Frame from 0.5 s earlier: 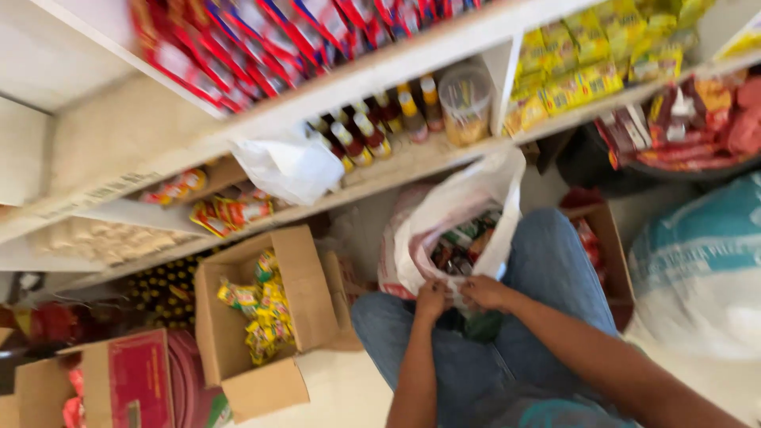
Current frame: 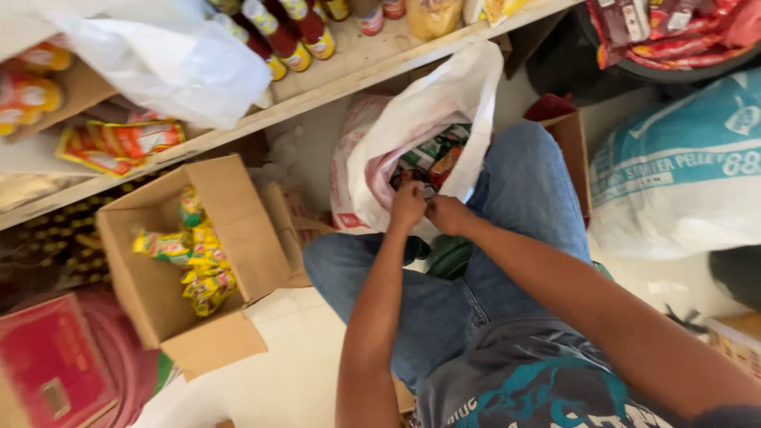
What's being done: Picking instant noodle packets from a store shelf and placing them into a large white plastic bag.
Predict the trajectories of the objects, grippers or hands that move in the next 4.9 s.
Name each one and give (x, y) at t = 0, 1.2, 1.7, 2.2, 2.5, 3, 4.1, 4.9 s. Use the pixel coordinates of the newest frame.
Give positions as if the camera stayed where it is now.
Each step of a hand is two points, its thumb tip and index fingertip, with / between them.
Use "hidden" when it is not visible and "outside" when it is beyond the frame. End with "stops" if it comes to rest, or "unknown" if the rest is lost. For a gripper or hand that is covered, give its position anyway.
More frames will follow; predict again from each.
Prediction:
red Ho-Mi noodle packet: hidden (428, 152) (411, 166) (386, 202) (376, 190) (383, 181) stops
large white plastic bag: (426, 145) (413, 150) (427, 143) (412, 153) stops
left hand: (420, 185)/(421, 183) (410, 182)/(393, 172) (398, 165)/(394, 166) (373, 198)/(362, 189) (338, 189)/(355, 187) (337, 181)/(345, 182) stops
right hand: (425, 211)/(431, 211) (423, 155)/(428, 126) (410, 168)/(418, 172) (407, 163)/(392, 166) (386, 165)/(389, 170) (402, 144)/(408, 152) (397, 139)/(406, 151) (398, 134)/(398, 152)

